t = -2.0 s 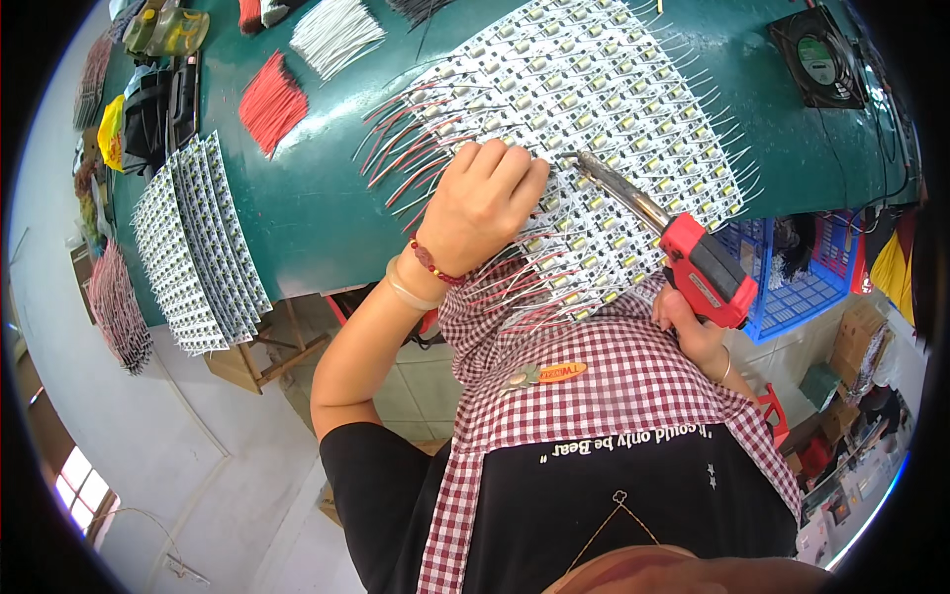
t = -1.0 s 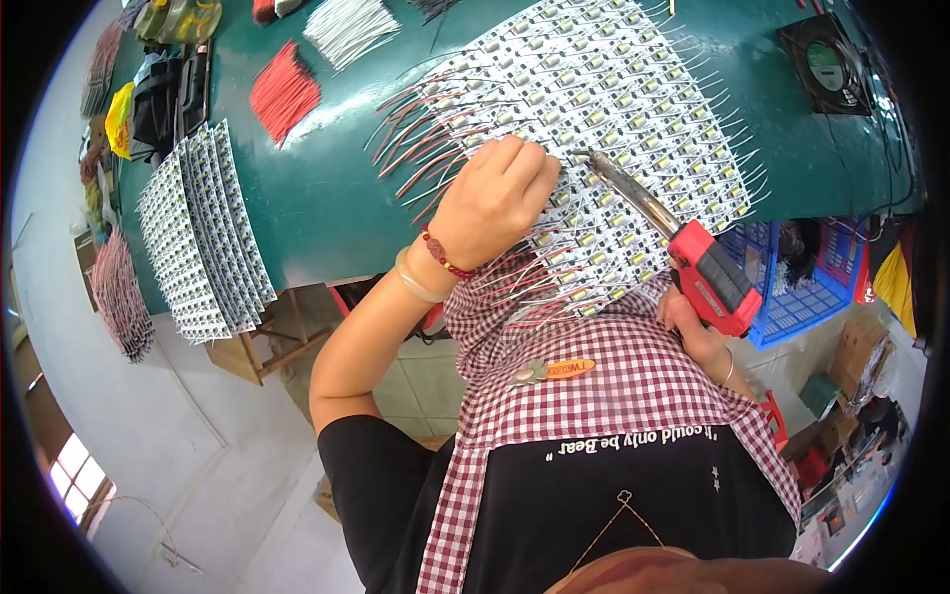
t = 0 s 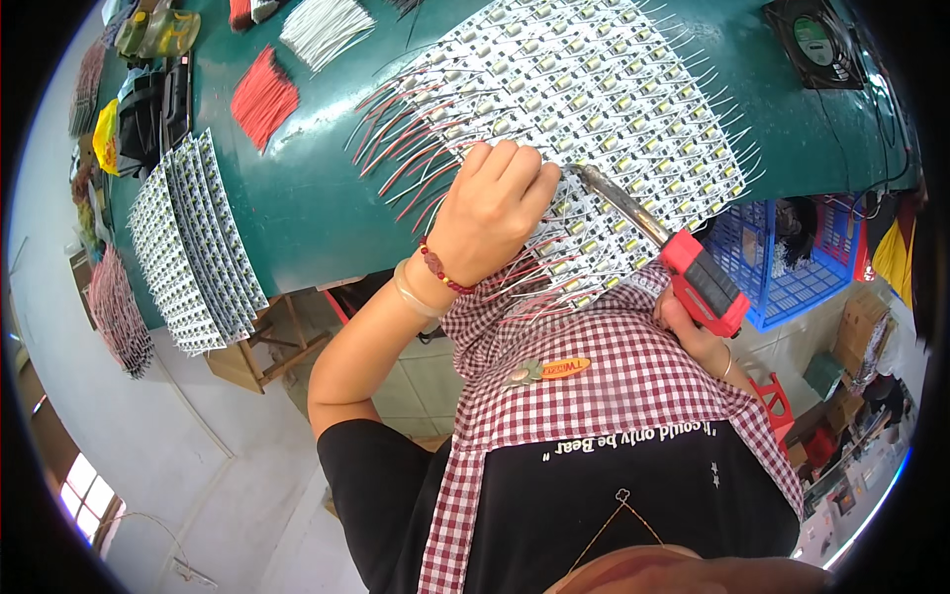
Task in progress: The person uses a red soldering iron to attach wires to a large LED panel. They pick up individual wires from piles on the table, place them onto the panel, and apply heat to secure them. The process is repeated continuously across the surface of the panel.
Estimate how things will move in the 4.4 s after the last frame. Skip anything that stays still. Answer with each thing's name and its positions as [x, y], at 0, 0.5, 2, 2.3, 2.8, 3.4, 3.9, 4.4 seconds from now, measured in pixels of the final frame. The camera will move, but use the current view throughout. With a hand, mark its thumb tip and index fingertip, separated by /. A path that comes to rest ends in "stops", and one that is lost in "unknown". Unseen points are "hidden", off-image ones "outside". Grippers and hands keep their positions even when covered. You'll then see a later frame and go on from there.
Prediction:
red soldering gun: [690, 270] [701, 269] [690, 281] [709, 283] [695, 283] [699, 281] [698, 274] [734, 257]
right hand: [660, 305]/[659, 305] [665, 306]/[662, 303] [658, 321]/[663, 312] [664, 324]/[667, 315] [659, 319]/[664, 308] [662, 320]/[666, 311] [658, 313]/[662, 306] [697, 293]/[691, 254]

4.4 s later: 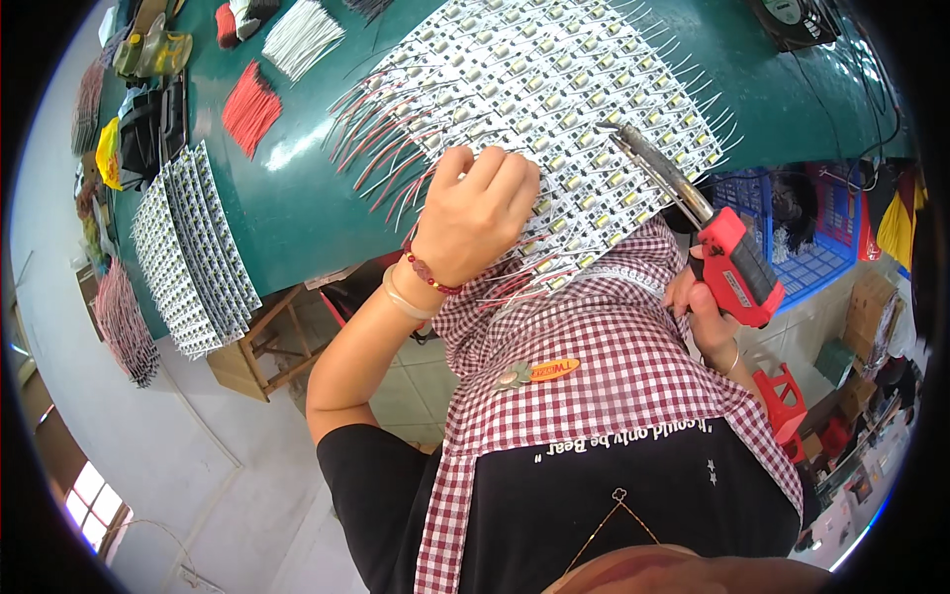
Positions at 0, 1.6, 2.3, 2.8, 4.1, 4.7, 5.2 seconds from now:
red soldering gun: [729, 252] [693, 275] [699, 285] [689, 288] [695, 287] [698, 294] [685, 299]
left hand: [510, 190]/[524, 167] [533, 210]/[538, 185] [535, 225]/[548, 199] [540, 222]/[549, 194] [537, 223]/[545, 200] [531, 219]/[549, 199] [549, 235]/[557, 212]
right hand: [692, 291]/[685, 251] [656, 315]/[659, 304] [663, 325]/[667, 318] [657, 328]/[663, 319] stops

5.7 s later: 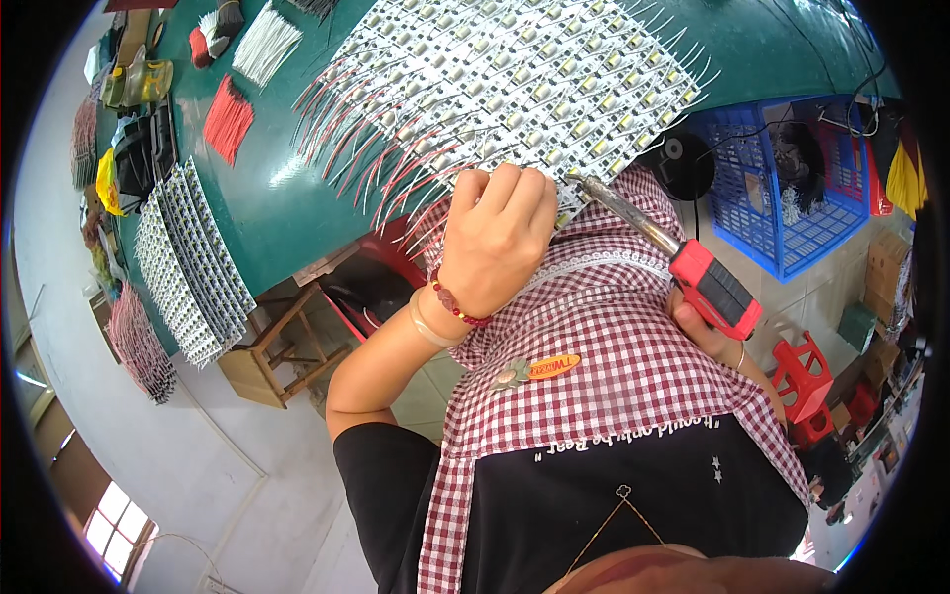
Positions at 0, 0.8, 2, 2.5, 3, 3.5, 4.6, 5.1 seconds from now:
red soldering gun: [702, 275] [702, 285] [712, 274] [755, 205] [794, 111] [788, 85] [795, 80] [797, 80]
left hand: [536, 210]/[540, 191] [546, 216]/[562, 200] [535, 215]/[550, 200] [407, 227]/[415, 215] [339, 7]/[323, 16] [359, 21]/[344, 27] [342, 34]/[329, 37] [333, 42]/[321, 44]
right hand: [670, 316]/[676, 309] [675, 321]/[680, 311] [679, 309]/[680, 308] [732, 244]/[718, 203] [771, 150]/[739, 107] [766, 125]/[735, 84] [768, 117]/[736, 73] [767, 115]/[742, 75]

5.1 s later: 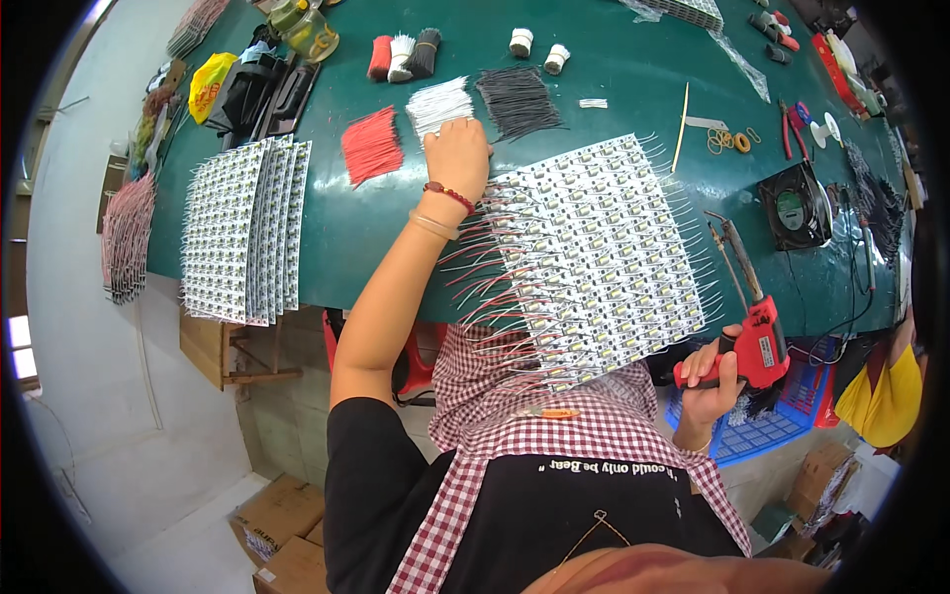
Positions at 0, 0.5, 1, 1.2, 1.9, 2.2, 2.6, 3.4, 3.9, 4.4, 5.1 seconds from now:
red soldering gun: [762, 336] [763, 332] [763, 334] [761, 328] [763, 332] [765, 335] [776, 333] [770, 305] [690, 278] [697, 291] [690, 299]
small bunch of white wires: hidden hidden hidden hidden hidden [442, 136] [434, 140] [519, 203] [640, 348] [635, 344] [629, 336]
left hand: [488, 147]/[478, 142] [516, 133]/[508, 130] [477, 137]/[472, 126] [448, 148]/[444, 134] [454, 142]/[450, 136] [446, 144]/[457, 132] [434, 138]/[445, 136] [514, 206]/[530, 204] [629, 358]/[629, 356] [623, 353]/[619, 346] [606, 356]/[612, 349]
right hand: [733, 352]/[731, 323] [735, 351]/[731, 320] [735, 351]/[732, 323] [734, 347]/[730, 319] [734, 352]/[731, 319] [735, 355]/[732, 323] [745, 352]/[742, 320] [742, 336]/[729, 298] [657, 333]/[657, 290] [644, 343]/[661, 299] [632, 347]/[655, 306]

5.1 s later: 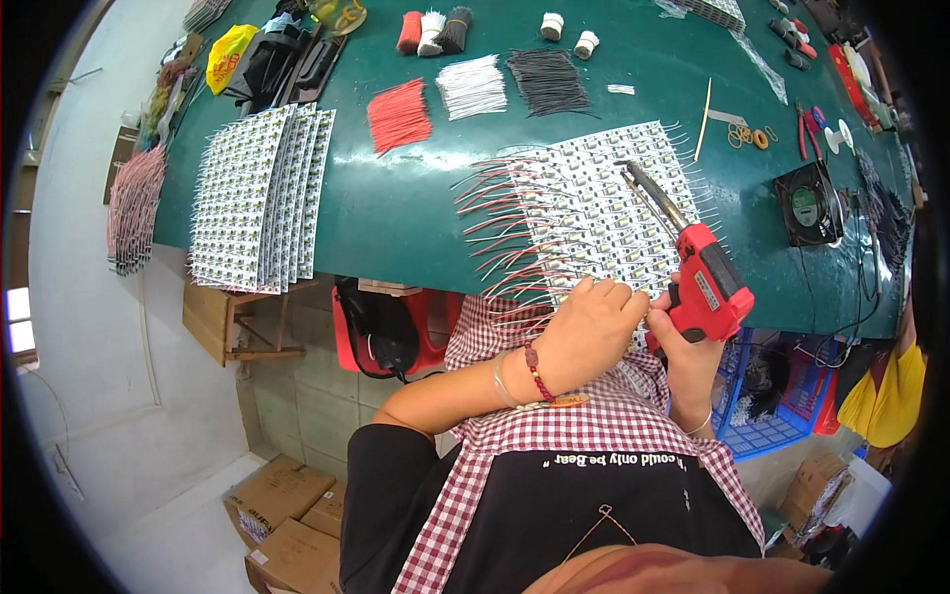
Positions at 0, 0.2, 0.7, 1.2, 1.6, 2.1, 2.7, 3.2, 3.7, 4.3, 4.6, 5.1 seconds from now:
red soldering gun: [707, 270] [709, 269] [722, 263] [711, 275] [708, 274] [707, 278] [693, 285] [694, 286] [723, 272] [722, 269] [716, 270] [714, 283]
small bunch of white wires: [649, 304] [651, 306] [657, 309] [656, 309] [651, 304] [652, 310] [647, 315] [651, 317] [658, 317] stops
right hand: [652, 314]/[674, 276] [655, 311]/[675, 277] [674, 307]/[687, 270] [657, 318]/[672, 292] [656, 315]/[670, 299] [656, 317]/[668, 303] [649, 323]/[660, 312] [652, 322]/[663, 311] [673, 316]/[688, 281] [680, 315]/[686, 279] [675, 315]/[684, 279] [659, 325]/[675, 296]

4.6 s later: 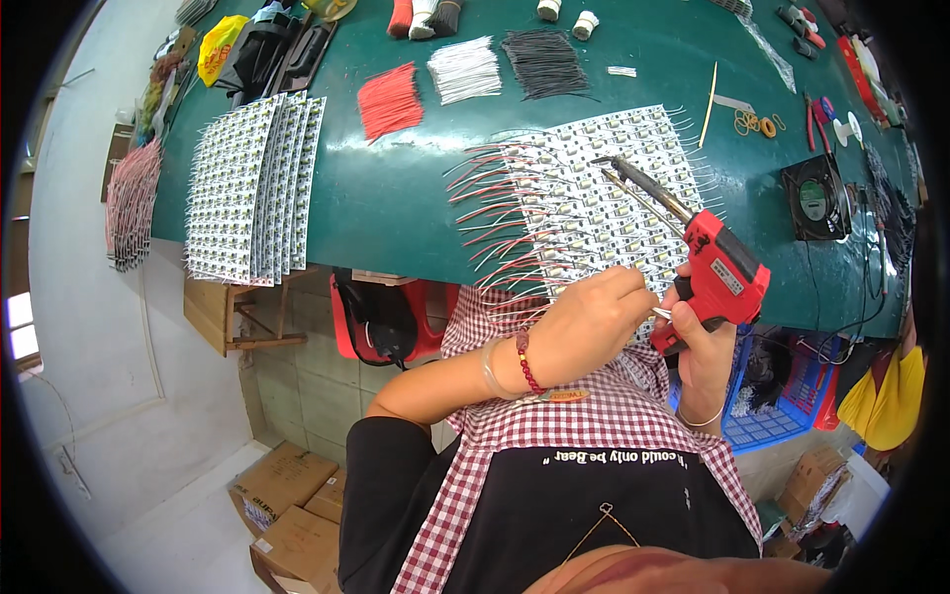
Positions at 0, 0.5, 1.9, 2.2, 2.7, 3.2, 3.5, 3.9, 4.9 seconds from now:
red soldering gun: [718, 258] [715, 272] [668, 197] [664, 206] [668, 209] [693, 211] [701, 223] [686, 232] [692, 241]
small bunch of white wires: [661, 312] [656, 306] [556, 144] [558, 143] [562, 145] [565, 146] [567, 147] [567, 165] [568, 163]
left hand: [640, 312]/[648, 305] [635, 309]/[644, 301] [532, 162]/[553, 151] [536, 162]/[556, 152] [545, 162]/[559, 155] [546, 162]/[559, 156] [549, 166]/[563, 157] [553, 182]/[571, 172] [551, 179]/[568, 170]
right hand: [674, 305]/[684, 267] [657, 315]/[675, 285] [649, 234]/[652, 237] [644, 243]/[649, 250] [645, 248]/[651, 253] [676, 250]/[667, 266] [681, 261]/[671, 278] [665, 269]/[664, 272] [673, 278]/[666, 265]

